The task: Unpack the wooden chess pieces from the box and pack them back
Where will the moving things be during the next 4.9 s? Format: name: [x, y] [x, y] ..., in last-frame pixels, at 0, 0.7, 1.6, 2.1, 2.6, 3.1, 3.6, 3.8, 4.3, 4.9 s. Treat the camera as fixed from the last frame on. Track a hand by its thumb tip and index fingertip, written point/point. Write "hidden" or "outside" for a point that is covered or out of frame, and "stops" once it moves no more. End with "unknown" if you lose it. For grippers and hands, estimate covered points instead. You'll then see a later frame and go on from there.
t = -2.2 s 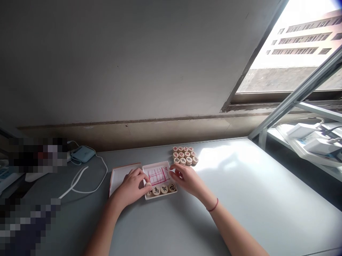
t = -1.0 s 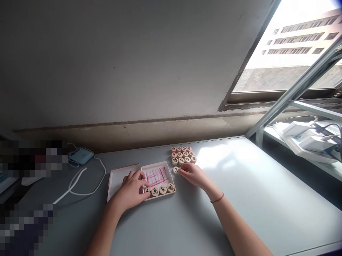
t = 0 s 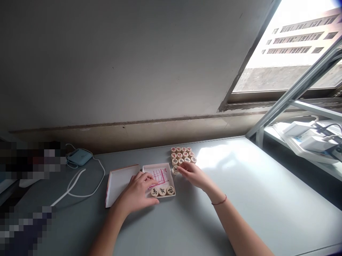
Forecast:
round wooden chess piece, black character: [154, 192] [154, 192] [157, 185] [184, 170] hidden hidden hidden hidden hidden hidden
round wooden chess piece, black character: hidden hidden hidden [155, 191] [156, 181] [183, 169] stops
round wooden chess piece, black character: [162, 191] [162, 191] [162, 191] [162, 191] [162, 191] [162, 189] [162, 188] [164, 184] [192, 169] hidden
left hand: [156, 201]/[159, 186] [157, 197]/[156, 191] [160, 187]/[159, 186] [158, 192]/[158, 188] [157, 180]/[157, 182] [163, 186]/[162, 182] [163, 190]/[162, 189] [164, 187]/[163, 187] [164, 185]/[165, 182] [162, 186]/[163, 188]
right hand: [176, 166]/[181, 173] [175, 173]/[179, 174] [161, 186]/[166, 192] [187, 167]/[193, 174] [167, 178]/[171, 180] [184, 167]/[191, 172] [183, 174]/[194, 177] [175, 178]/[182, 181] [189, 171]/[199, 176] [186, 171]/[196, 178]

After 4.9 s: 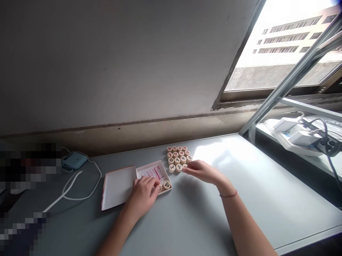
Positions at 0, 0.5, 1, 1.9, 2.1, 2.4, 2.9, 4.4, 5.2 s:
folded plastic chessboard sheet with red lines: [152, 173] [152, 173] [152, 173] [152, 173] [152, 173] [152, 173] [152, 173] [152, 173] [162, 174]
round wooden chess piece, black character: [159, 188] [185, 167] stops
round wooden chess piece, black character: [167, 185] [167, 185] [167, 185] [168, 182] [178, 172] [191, 168] [192, 166] hidden hidden
round wooden chess piece, black character: hidden hidden hidden hidden [166, 184] [166, 184] [169, 184] hidden [190, 164]
left hand: [158, 186]/[160, 188] [164, 184]/[165, 183] [162, 184]/[164, 181] [169, 185]/[167, 181] [168, 185]/[167, 178] [167, 187]/[165, 185] [166, 183]/[166, 183] [139, 173]/[142, 173] [155, 177]/[156, 177]
right hand: [182, 170]/[192, 176] [183, 169]/[189, 175] [186, 170]/[194, 173] [169, 180]/[176, 185] [180, 171]/[185, 177] [192, 166]/[203, 172] [172, 184]/[173, 184] [181, 176]/[193, 177] [166, 175]/[164, 164]

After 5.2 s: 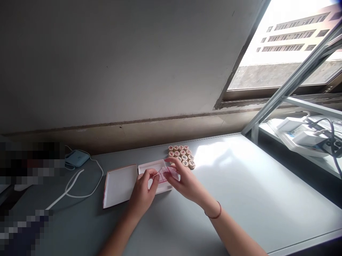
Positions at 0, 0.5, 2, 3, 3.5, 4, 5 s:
folded plastic chessboard sheet with red lines: [164, 174] [189, 185] [189, 184] [189, 184] [189, 184] [189, 184] [183, 180]
left hand: [157, 176]/[157, 176] [140, 177]/[140, 171] [156, 194]/[155, 206] [155, 192]/[152, 206] unknown
right hand: [168, 174]/[166, 163] [194, 181]/[192, 176] [161, 210]/[159, 212] [159, 209]/[159, 210] [159, 209]/[165, 213] [175, 194]/[179, 201] [187, 179]/[189, 180]

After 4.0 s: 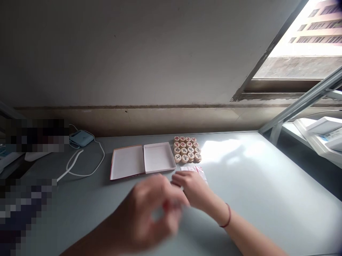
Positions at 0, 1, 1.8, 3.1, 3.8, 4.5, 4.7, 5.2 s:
white hinged cardboard box: [144, 159] [142, 169] [142, 171] stops
folded plastic chessboard sheet with red lines: [194, 173] [187, 171] [157, 177] [161, 179] stops
round wooden chess piece, red character: [177, 139] [177, 139] [177, 139] [150, 164] [151, 162] hidden hidden hidden
round wooden chess piece, red character: [182, 139] [182, 139] [182, 139] [182, 139] hidden hidden [156, 157] [157, 167]
left hand: [163, 184]/[170, 186] [149, 190]/[154, 194] [144, 173]/[147, 170] [150, 170]/[150, 158] [149, 168]/[152, 156] [156, 165]/[153, 149] [154, 164]/[158, 154] [155, 169]/[157, 170]
right hand: [175, 184]/[179, 191] [192, 169]/[194, 171] [163, 175]/[160, 170] [158, 163]/[152, 161] [165, 146]/[163, 144] [164, 145]/[164, 140] [151, 162]/[153, 155] [165, 158]/[164, 154]

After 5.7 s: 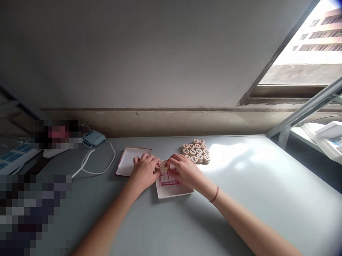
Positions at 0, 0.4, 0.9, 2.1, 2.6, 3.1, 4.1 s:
round wooden chess piece, red character: [196, 141] hidden hidden [173, 164] hidden hidden hidden
round wooden chess piece, red character: [202, 142] [202, 142] [202, 142] [202, 142] [202, 142] [201, 142] [177, 165]
left hand: [156, 169]/[161, 164] [163, 169]/[164, 162] [169, 166]/[168, 159] [168, 167]/[170, 163] [165, 167]/[168, 163] [169, 169]/[167, 164] [175, 167]/[177, 167]
right hand: [170, 169]/[168, 167] [176, 153]/[176, 153] [193, 143]/[193, 142] [178, 165]/[177, 165] [175, 164]/[173, 163] [197, 141]/[201, 142] [192, 156]/[191, 153]

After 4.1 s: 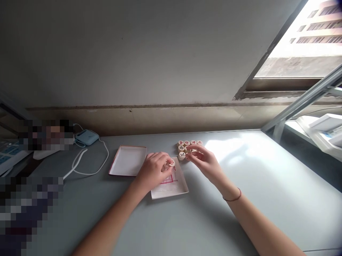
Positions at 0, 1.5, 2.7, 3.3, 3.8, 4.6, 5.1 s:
round wooden chess piece, red character: [189, 151] [174, 158] stops
round wooden chess piece, red character: [181, 143] hidden [156, 169] [153, 169] stops
left hand: [169, 165]/[171, 165] [153, 165]/[153, 162] [146, 163]/[150, 163] [158, 171]/[159, 158] [155, 171]/[159, 160] [155, 172]/[160, 161] [158, 171]/[159, 156]
right hand: [186, 154]/[186, 151] [180, 145]/[179, 146] [159, 173]/[158, 174] [170, 170]/[171, 171] [169, 169]/[170, 174] [168, 163]/[166, 162] [186, 144]/[187, 148]

